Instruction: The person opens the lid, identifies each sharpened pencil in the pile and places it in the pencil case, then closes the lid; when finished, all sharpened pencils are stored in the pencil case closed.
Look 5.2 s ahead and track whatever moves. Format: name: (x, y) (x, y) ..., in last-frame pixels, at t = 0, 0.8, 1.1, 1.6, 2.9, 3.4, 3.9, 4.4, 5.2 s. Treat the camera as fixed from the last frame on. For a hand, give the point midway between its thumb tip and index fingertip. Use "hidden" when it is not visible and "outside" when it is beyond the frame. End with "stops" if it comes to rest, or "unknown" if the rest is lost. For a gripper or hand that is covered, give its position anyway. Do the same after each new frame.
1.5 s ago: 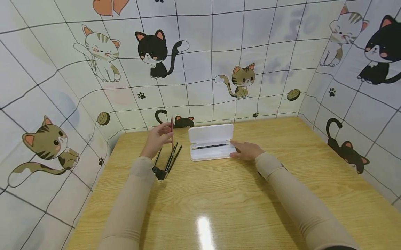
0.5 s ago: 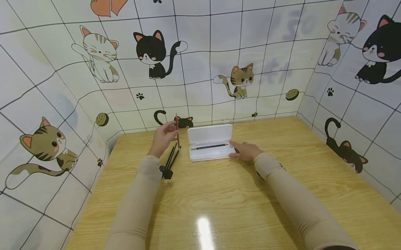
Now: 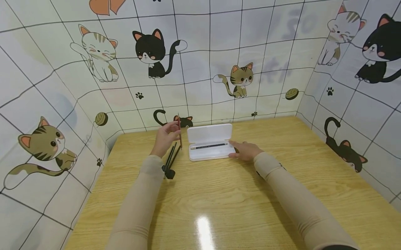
red pencil: (180, 131) (186, 131) (189, 132) (190, 134) (204, 135) (210, 140) (211, 141) (213, 143) (209, 148)
left hand: (182, 127) (189, 127) (192, 127) (193, 131) (208, 136) (213, 141) (213, 142) (214, 144) (197, 139)

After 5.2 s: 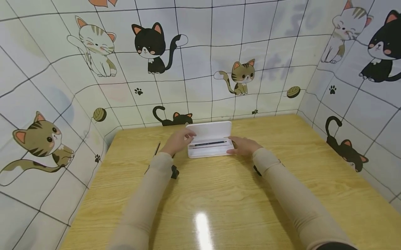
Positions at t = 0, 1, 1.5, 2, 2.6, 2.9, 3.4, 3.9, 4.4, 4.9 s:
left hand: (197, 137) (159, 140) (158, 149) (160, 153) (156, 155) (159, 150) (160, 148) (159, 146) (160, 143) (161, 141)

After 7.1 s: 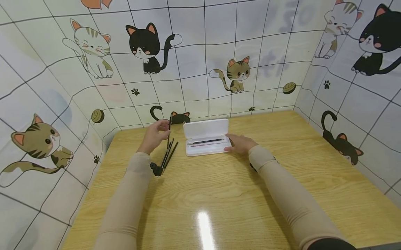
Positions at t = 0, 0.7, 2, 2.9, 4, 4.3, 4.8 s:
dark pencil: (169, 133) (177, 129) (186, 128) (193, 129) (201, 131) (205, 133) (210, 137)
left hand: (173, 127) (180, 124) (189, 123) (197, 127) (204, 131) (206, 135) (208, 139)

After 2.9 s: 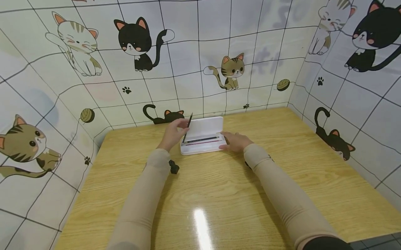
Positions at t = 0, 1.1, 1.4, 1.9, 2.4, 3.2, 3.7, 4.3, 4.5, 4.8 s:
dark pencil: (187, 128) (196, 129) (200, 132) (205, 136) (205, 137) (204, 137) stops
left hand: (192, 126) (198, 130) (201, 134) (203, 138) (203, 139) (204, 139) (194, 125) (184, 123) stops

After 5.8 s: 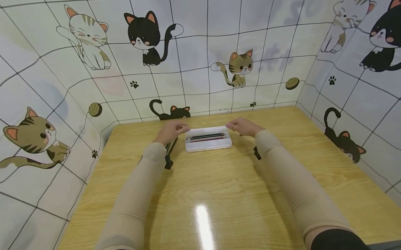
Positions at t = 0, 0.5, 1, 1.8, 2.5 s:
left hand: (191, 128) (192, 135) (191, 137) (192, 141) unknown
right hand: (229, 126) (229, 130) (229, 133) (229, 137) unknown

